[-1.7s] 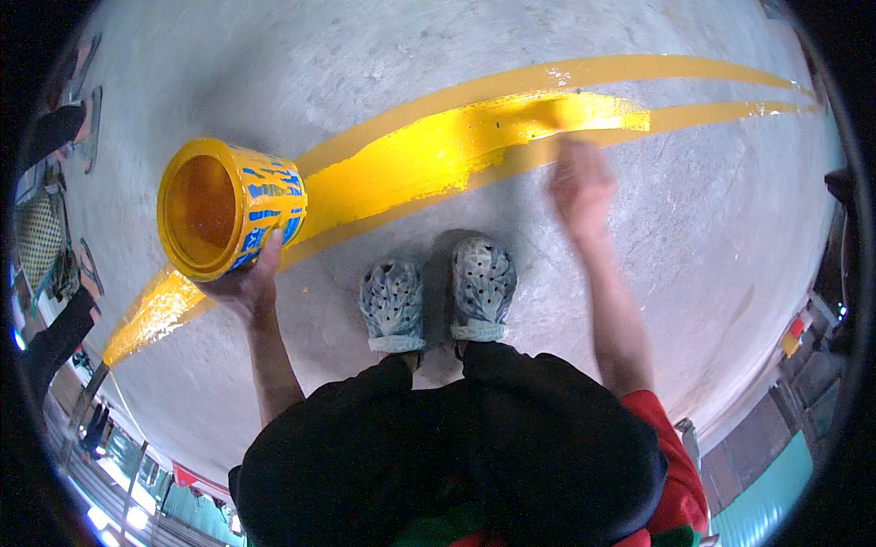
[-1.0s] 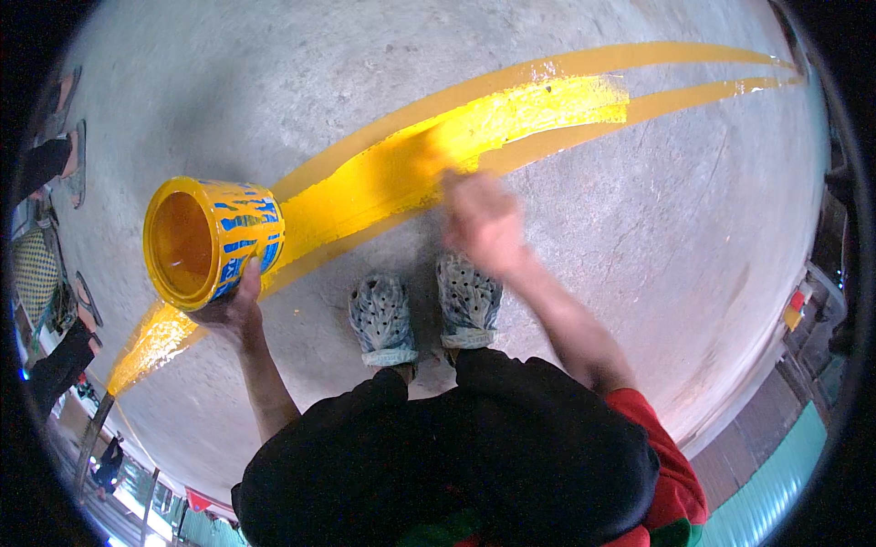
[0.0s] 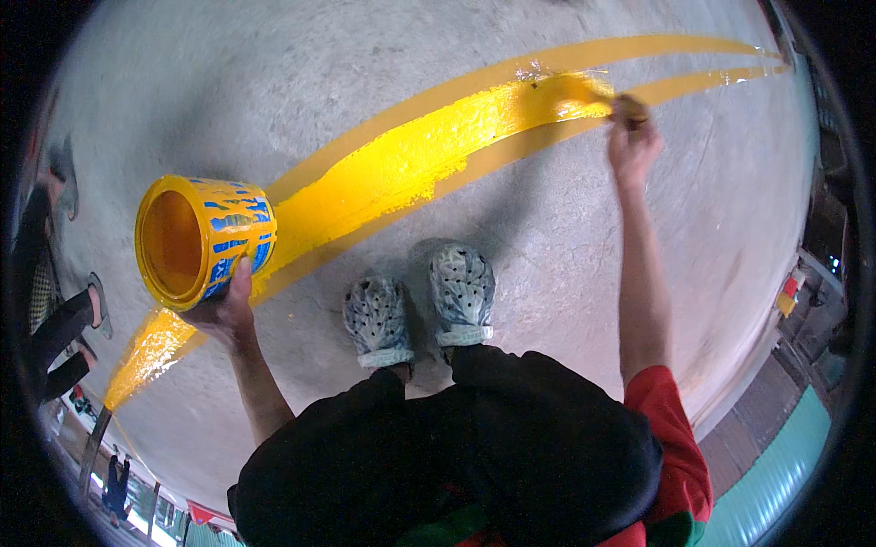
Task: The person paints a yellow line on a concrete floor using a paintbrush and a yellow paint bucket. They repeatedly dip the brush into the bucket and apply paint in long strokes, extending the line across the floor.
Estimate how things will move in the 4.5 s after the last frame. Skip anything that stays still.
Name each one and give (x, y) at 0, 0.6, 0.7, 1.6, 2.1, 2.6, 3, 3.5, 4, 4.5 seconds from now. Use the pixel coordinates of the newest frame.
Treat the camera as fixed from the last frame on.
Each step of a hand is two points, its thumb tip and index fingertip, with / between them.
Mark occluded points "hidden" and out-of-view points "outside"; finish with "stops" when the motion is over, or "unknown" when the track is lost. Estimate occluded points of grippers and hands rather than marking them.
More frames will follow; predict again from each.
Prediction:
yellow and blue paint bucket: (203, 239) (208, 240) (208, 241) (214, 207) (268, 180) (422, 139) (533, 88) (596, 92) (534, 96) (506, 78)
paintbrush with yellow handle: (602, 100) (620, 90) (627, 88) (393, 206) (508, 118) (585, 82) (743, 39) (660, 70) (666, 93) (585, 117)
left hand: (233, 261)/(174, 248) (237, 259)/(179, 249) (236, 260)/(181, 250) (261, 237)/(211, 216) (338, 225)/(213, 174) (465, 203)/(330, 95) (536, 161)/(479, 36) (594, 149)/(563, 48) (554, 141)/(497, 70) (544, 136)/(466, 71)
right hand: (609, 107)/(608, 99) (617, 93)/(621, 90) (637, 87)/(643, 84) (435, 218)/(432, 205) (545, 112)/(551, 97) unknown

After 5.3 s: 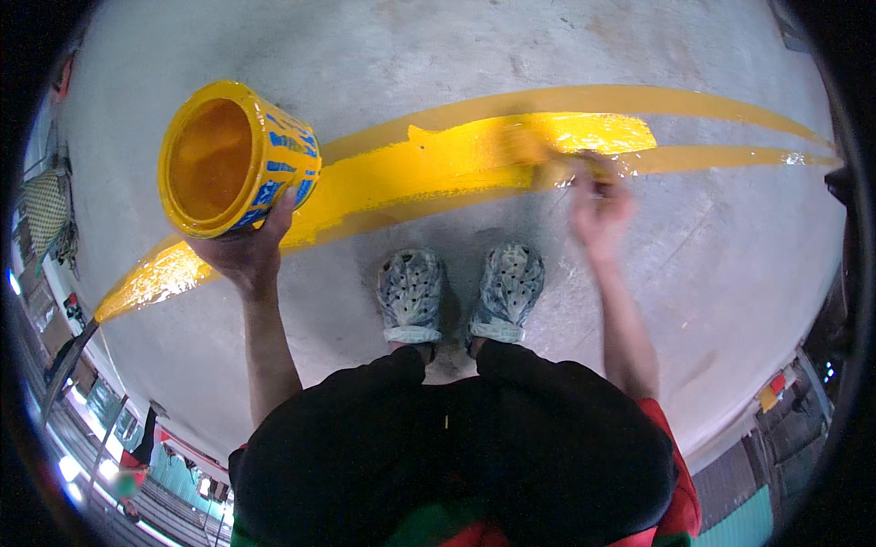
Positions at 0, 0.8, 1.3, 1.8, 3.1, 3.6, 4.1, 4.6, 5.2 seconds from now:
yellow and blue paint bucket: (237, 160) (249, 153) (259, 150) (407, 124) (610, 114) (571, 93) (527, 50) (501, 65) (527, 54)
paintbrush with yellow handle: (558, 157) (690, 162) (588, 142) (609, 158) (741, 148) (672, 137) (639, 142) (697, 141) (652, 151)
left hand: (289, 190)/(200, 168) (291, 181)/(206, 159) (302, 188)/(210, 155) (431, 192)/(346, 95) (618, 165)/(587, 83) (597, 151)/(533, 79) (562, 103)/(486, 46) (550, 117)/(440, 64) (549, 101)/(508, 46)
right hand: (578, 171)/(579, 156) (688, 176)/(693, 167) (607, 161)/(609, 146) (632, 177)/(638, 162) (747, 156)/(747, 150) (687, 154)/(688, 142) (646, 169)/(651, 150) (710, 148)/(710, 139) (662, 167)/(663, 154)

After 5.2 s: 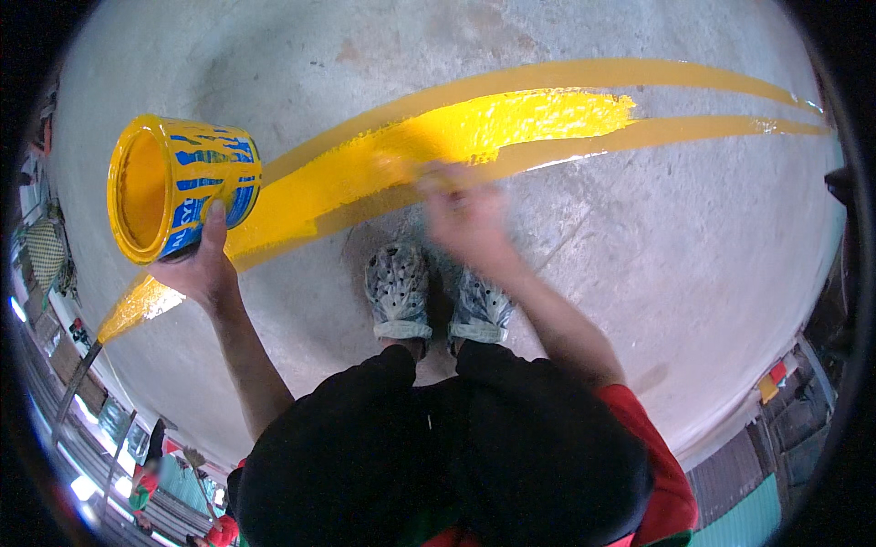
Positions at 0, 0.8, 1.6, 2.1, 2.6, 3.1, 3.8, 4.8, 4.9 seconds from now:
yellow and blue paint bucket: (182, 186) (196, 172) (294, 88) (341, 70) (496, 59) (509, 85) (516, 80) (532, 84) (534, 84)
paintbrush with yellow handle: (418, 171) (607, 120) (712, 120) (628, 121) (631, 128) (720, 117) (707, 117) (661, 119) (662, 118)
left hand: (212, 205)/(168, 192) (225, 193)/(178, 175) (328, 138)/(253, 102) (385, 126)/(297, 84) (537, 127)/(448, 50) (545, 152)/(461, 74) (555, 146)/(466, 66) (566, 149)/(486, 62) (566, 150)/(488, 62)
right hand: (437, 186)/(441, 169) (626, 122)/(624, 117) (721, 126)/(722, 120) (647, 138)/(649, 126) (641, 153)/(643, 135) (718, 131)/(721, 118) (705, 133)/(708, 120) (673, 136)/(678, 123) (670, 137)/(674, 125)

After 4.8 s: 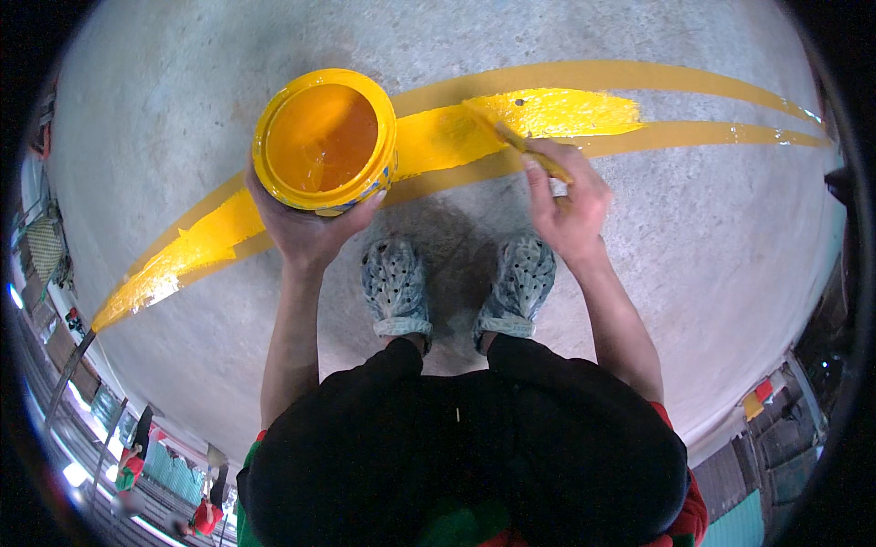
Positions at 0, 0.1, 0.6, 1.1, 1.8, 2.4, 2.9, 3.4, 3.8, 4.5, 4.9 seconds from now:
yellow and blue paint bucket: (324, 142) (327, 142) (337, 142) (404, 149) (373, 147) (356, 149) (374, 173) (367, 183) (344, 188) (328, 182) (331, 183)
paintbrush with yellow handle: (517, 141) (519, 139) (507, 146) (585, 157) (545, 132) (598, 129) (560, 125) (566, 132) (632, 126) (464, 167) (606, 138)
left hand: (375, 196)/(272, 139) (375, 197)/(274, 139) (381, 199)/(281, 137) (414, 209)/(348, 118) (400, 195)/(321, 127) (392, 206)/(291, 139) (412, 248)/(298, 167) (411, 259)/(290, 183) (385, 257)/(271, 195) (382, 247)/(286, 191) (376, 255)/(257, 201)
right hand: (539, 158)/(540, 142) (534, 161)/(535, 145) (529, 173)/(528, 155) (641, 186)/(653, 155) (553, 150)/(557, 138) (602, 134)/(610, 128) (577, 144)/(581, 130) (559, 141)/(564, 126) (624, 141)/(634, 127) (485, 176)/(486, 161) (610, 147)/(617, 136)

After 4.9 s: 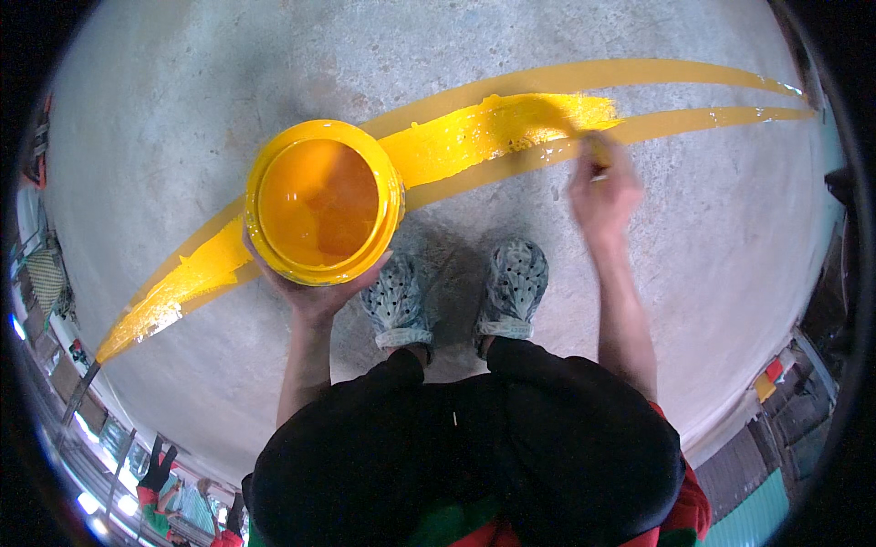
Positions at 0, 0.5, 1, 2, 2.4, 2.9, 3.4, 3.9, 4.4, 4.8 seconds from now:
yellow and blue paint bucket: (324, 202) (331, 199) (378, 181) (604, 129) (557, 126) (476, 163) (464, 172) (393, 164) (393, 144) (457, 81)
paintbrush with yellow handle: (582, 137) (535, 145) (524, 154) (671, 127) (690, 111) (610, 117) (581, 140) (710, 110) (712, 120) (610, 126)
left hand: (372, 268)/(257, 223) (376, 266)/(260, 215) (407, 248)/(316, 156) (578, 179)/(597, 81) (566, 180)/(527, 93) (519, 226)/(423, 166) (511, 230)/(474, 175) (449, 207)/(375, 175) (436, 191)/(353, 161) (491, 149)/(426, 75)
right hand: (586, 145)/(592, 134) (549, 160)/(555, 147) (562, 160)/(559, 146) (702, 127)/(694, 119) (704, 117)/(704, 111) (630, 133)/(629, 120) (595, 156)/(597, 133) (716, 119)/(717, 111) (719, 126)/(718, 116) (637, 148)/(635, 134)

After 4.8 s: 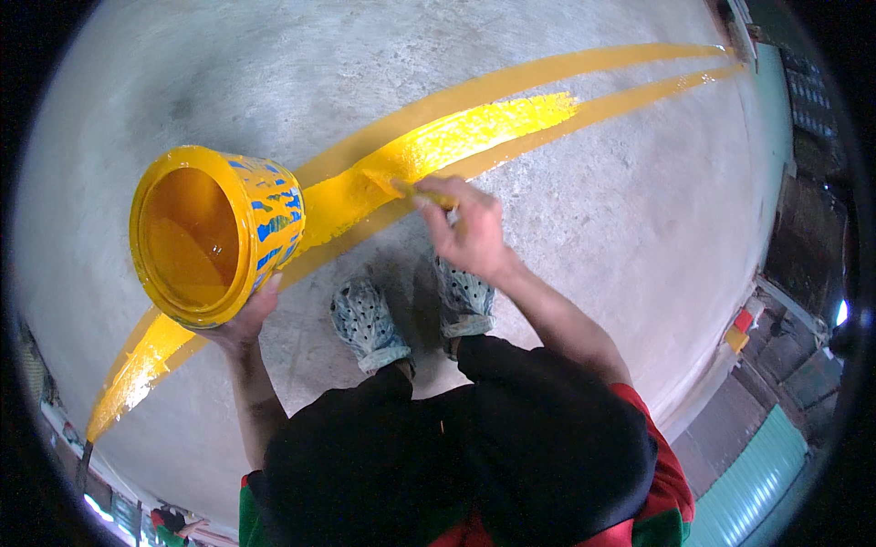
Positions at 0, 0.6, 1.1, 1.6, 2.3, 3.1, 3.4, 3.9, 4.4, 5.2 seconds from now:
yellow and blue paint bucket: (215, 234) (181, 238) (154, 292) (276, 160) (343, 121) (436, 105) (573, 91) (611, 97) (572, 89) (535, 60)
paintbrush with yellow handle: (407, 189) (411, 191) (561, 91) (464, 158) (523, 118) (638, 86) (686, 76) (641, 97) (671, 80) (629, 86)
left hand: (268, 271)/(181, 254) (239, 266)/(161, 263) (227, 328)/(139, 336) (323, 210)/(243, 194) (394, 191)/(297, 144) (496, 161)/(403, 127) (576, 146)/(554, 58) (594, 136)/(610, 63) (575, 133)/(556, 60) (565, 114)/(512, 52)
right hand: (445, 201)/(439, 187) (425, 196)/(422, 184) (570, 95)/(567, 86) (506, 160)/(502, 147) (551, 126)/(546, 117) (648, 89)/(645, 83) (716, 89)/(710, 81) (660, 97)/(654, 91) (670, 86)/(670, 80) (630, 109)/(633, 92)

